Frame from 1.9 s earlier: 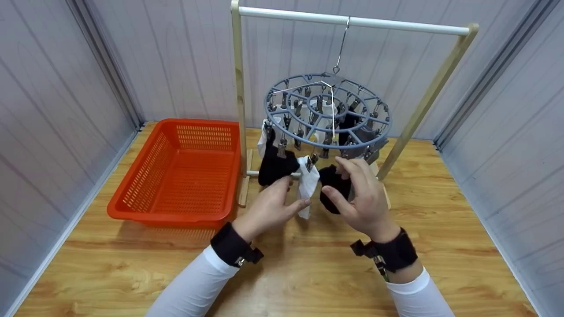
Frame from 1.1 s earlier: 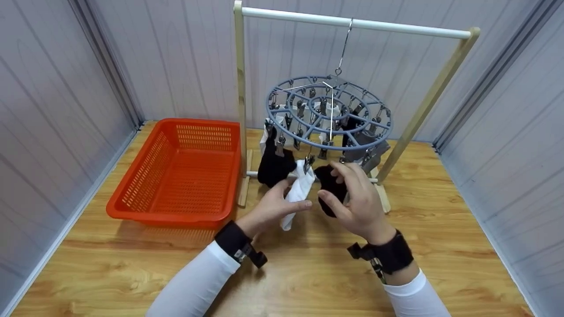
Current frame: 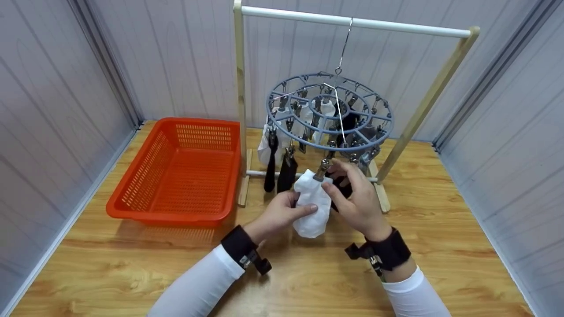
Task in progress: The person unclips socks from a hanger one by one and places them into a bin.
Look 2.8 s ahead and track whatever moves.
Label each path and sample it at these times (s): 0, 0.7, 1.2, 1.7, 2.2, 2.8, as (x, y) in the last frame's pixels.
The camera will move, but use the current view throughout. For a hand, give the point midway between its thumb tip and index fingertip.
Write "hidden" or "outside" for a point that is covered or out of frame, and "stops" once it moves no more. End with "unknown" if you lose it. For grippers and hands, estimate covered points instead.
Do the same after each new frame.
white sock: (312, 204) (315, 208) (318, 204) (315, 209) (311, 210) (300, 221)
left hand: (313, 204) (314, 209) (315, 203) (310, 205) (307, 206) (303, 212)

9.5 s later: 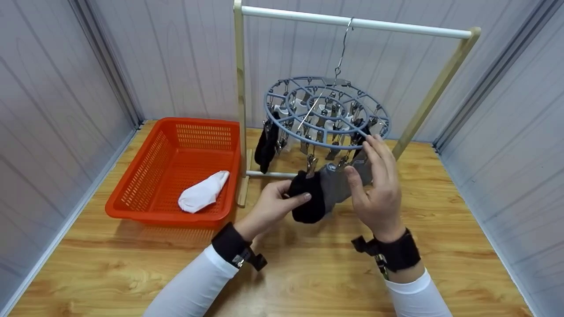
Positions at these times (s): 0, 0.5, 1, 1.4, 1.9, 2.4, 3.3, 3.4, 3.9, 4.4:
black sock: (307, 196) (314, 206) (311, 210) (312, 208) (311, 207) (309, 206) (304, 204) (302, 205) (281, 204) (255, 182)
left hand: (307, 193) (314, 200) (316, 206) (316, 207) (315, 207) (311, 200) (305, 202) (304, 203) (282, 196) (260, 173)
right hand: (354, 153) (342, 166) (327, 165) (327, 164) (330, 165) stops

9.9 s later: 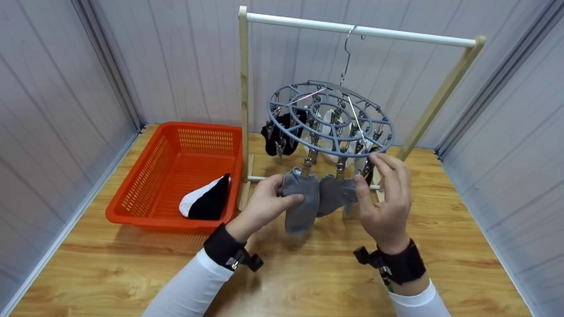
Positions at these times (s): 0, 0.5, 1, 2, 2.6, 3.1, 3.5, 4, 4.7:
gray sock: (301, 201) (305, 205) (313, 211) (316, 212) (315, 211) (313, 214) (302, 212) (287, 211) (269, 204)
left hand: (297, 190) (302, 191) (308, 196) (311, 202) (309, 202) (308, 203) (300, 202) (288, 197) (268, 191)
right hand: (360, 165) (329, 177) (326, 171) (324, 168) (322, 168) (324, 169) (328, 168) stops

